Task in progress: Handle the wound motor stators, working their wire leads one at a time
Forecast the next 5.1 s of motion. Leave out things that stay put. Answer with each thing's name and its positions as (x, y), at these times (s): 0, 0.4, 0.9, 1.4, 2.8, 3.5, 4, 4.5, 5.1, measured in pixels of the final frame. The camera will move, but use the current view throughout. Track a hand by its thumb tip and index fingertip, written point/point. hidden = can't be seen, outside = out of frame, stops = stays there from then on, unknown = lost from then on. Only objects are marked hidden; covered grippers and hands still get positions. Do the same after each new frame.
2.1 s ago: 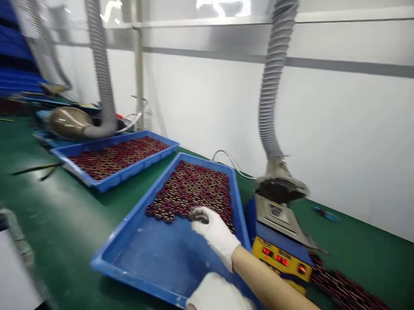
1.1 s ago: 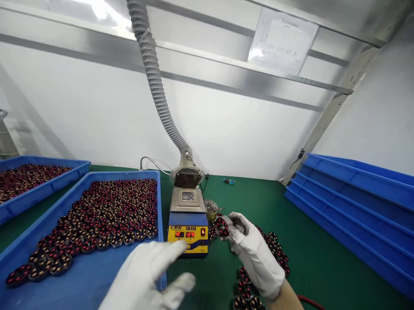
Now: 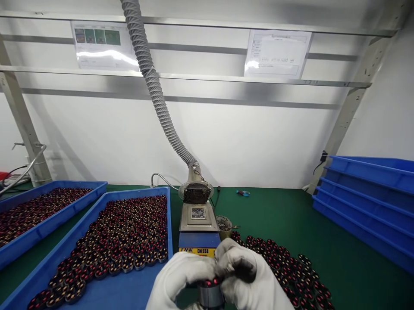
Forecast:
black stator with red and copper windings: (211, 292) (207, 279) (196, 266) (196, 260) (193, 268) (194, 270) (187, 274) (194, 273) (189, 275)
left hand: (219, 295)/(217, 278) (197, 277)/(201, 270) (200, 274)/(202, 254) (186, 268)/(197, 261) (175, 257)/(181, 246) (174, 279)/(188, 274) (179, 255)/(189, 250) (175, 265)/(175, 252) (182, 258)/(184, 238)
right hand: (214, 292)/(221, 281) (247, 248)/(245, 236) (204, 264)/(198, 242) (199, 264)/(194, 245) (205, 265)/(190, 251) (201, 267)/(193, 248) unknown

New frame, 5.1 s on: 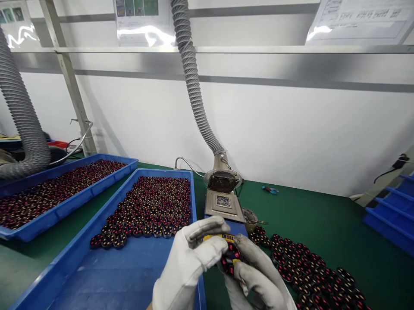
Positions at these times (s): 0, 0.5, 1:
left hand: (226, 241)/(225, 222) (212, 228)/(210, 213) (216, 225)/(214, 213)

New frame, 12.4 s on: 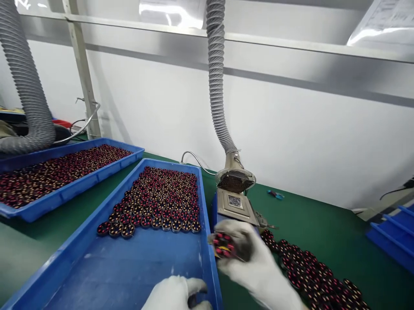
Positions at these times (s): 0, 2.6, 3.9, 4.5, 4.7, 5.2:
black stator with red and copper windings: hidden (306, 294) (278, 261) (264, 264) (273, 266) (283, 269)
right hand: (211, 254)/(218, 231) (309, 292)/(299, 282) (283, 252)/(268, 236) (283, 263)/(262, 239) (290, 266)/(264, 241) (288, 254)/(257, 247)

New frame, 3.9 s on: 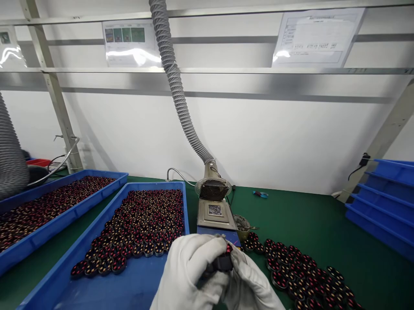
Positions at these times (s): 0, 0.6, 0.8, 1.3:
black stator with red and copper windings: (222, 260) (211, 266) (215, 266) (222, 267)
left hand: (219, 267)/(221, 242) (213, 269)/(218, 247) (199, 253)/(212, 254) (223, 269)/(225, 255)
right hand: (227, 251)/(219, 239) (222, 261)/(214, 242) (224, 262)/(213, 244) (227, 251)/(207, 251)

